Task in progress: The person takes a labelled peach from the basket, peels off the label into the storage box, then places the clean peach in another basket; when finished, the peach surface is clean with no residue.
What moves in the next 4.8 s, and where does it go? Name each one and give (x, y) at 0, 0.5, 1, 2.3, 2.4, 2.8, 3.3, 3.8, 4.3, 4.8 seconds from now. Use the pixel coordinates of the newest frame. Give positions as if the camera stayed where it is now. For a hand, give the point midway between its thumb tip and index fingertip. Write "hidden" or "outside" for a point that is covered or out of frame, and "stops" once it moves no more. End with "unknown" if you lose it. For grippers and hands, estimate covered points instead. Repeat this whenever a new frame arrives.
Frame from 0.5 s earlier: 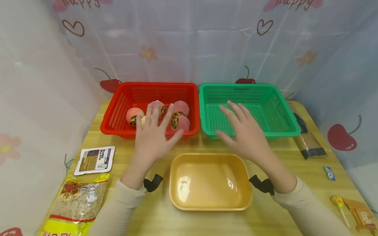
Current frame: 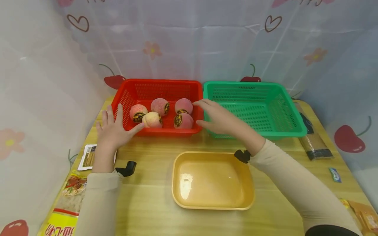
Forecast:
pink peach: (184, 121) (181, 120) (181, 121) (201, 116) (204, 117) (216, 122) (220, 128) (222, 131) (221, 133) (220, 135)
black and gold label: (178, 121) (178, 119) (177, 120) (201, 114) (204, 116) (217, 121) (220, 128) (220, 133) (218, 135) (216, 138)
right hand: (196, 114) (182, 120) (181, 123) (198, 117) (201, 118) (213, 122) (217, 128) (215, 132) (214, 134) (214, 136)

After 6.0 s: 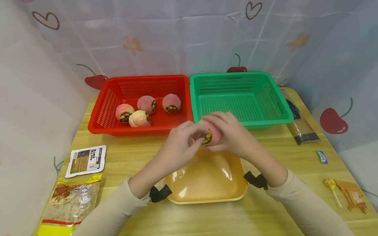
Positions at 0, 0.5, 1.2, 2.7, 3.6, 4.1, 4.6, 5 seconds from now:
pink peach: (210, 133) (224, 130) (236, 134) (246, 131) (258, 99) (253, 100) stops
black and gold label: (206, 137) (204, 154) (212, 172) (205, 160) (200, 161) stops
left hand: (207, 138) (205, 153) (213, 171) (209, 159) (200, 118) (200, 117) unknown
right hand: (206, 134) (221, 131) (233, 134) (243, 131) (258, 97) (253, 96) stops

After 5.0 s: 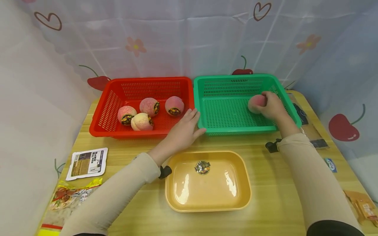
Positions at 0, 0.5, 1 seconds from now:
right hand: (260, 98) (255, 93) (220, 95)

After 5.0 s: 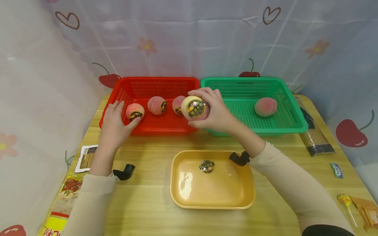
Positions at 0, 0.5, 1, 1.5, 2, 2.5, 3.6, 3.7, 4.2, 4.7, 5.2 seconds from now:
yellow and pink peach: (195, 109) (198, 115) (200, 118) (200, 118) (200, 120) (201, 120) (209, 122) (212, 120) (228, 123) (234, 124) (245, 117)
black and gold label: (196, 109) (198, 115) (199, 118) (199, 118) (198, 119) (200, 121) (203, 128) (203, 132) (205, 172) (207, 179) (205, 178)
left hand: (134, 110) (193, 116) (199, 118) (201, 120) (201, 121) (202, 124) (203, 127) (204, 130) (208, 171) (211, 178) (207, 143)
right hand: (189, 110) (192, 116) (194, 117) (194, 118) (194, 119) (195, 120) (203, 121) (206, 121) (222, 122) (229, 122) (242, 115)

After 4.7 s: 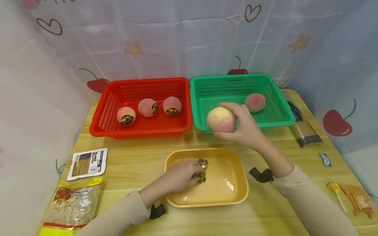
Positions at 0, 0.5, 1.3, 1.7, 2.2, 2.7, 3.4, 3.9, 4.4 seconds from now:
yellow and pink peach: (221, 121) (232, 114) (238, 101) (232, 104) (231, 103) (236, 94) stops
left hand: (204, 176) (198, 141) (202, 120) (202, 121) unknown
right hand: (218, 120) (231, 112) (237, 100) (233, 100) (233, 98) (224, 93) (178, 102) (172, 107) (170, 109)

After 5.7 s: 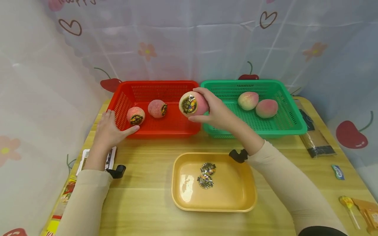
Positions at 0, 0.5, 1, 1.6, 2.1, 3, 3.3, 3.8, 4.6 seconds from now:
pink peach: (194, 105) (199, 111) (200, 114) (200, 117) (200, 119) (201, 123) (202, 123) (203, 122) (210, 122)
black and gold label: (189, 104) (195, 112) (195, 117) (194, 119) (193, 124) (195, 128) (195, 129) (196, 128) (198, 135)
left hand: (127, 118) (161, 111) (197, 119) (198, 120) (199, 125) (197, 127) (197, 126) (197, 127) (198, 135)
right hand: (192, 104) (197, 111) (197, 115) (197, 118) (197, 121) (196, 125) (197, 125) (198, 124) (207, 122)

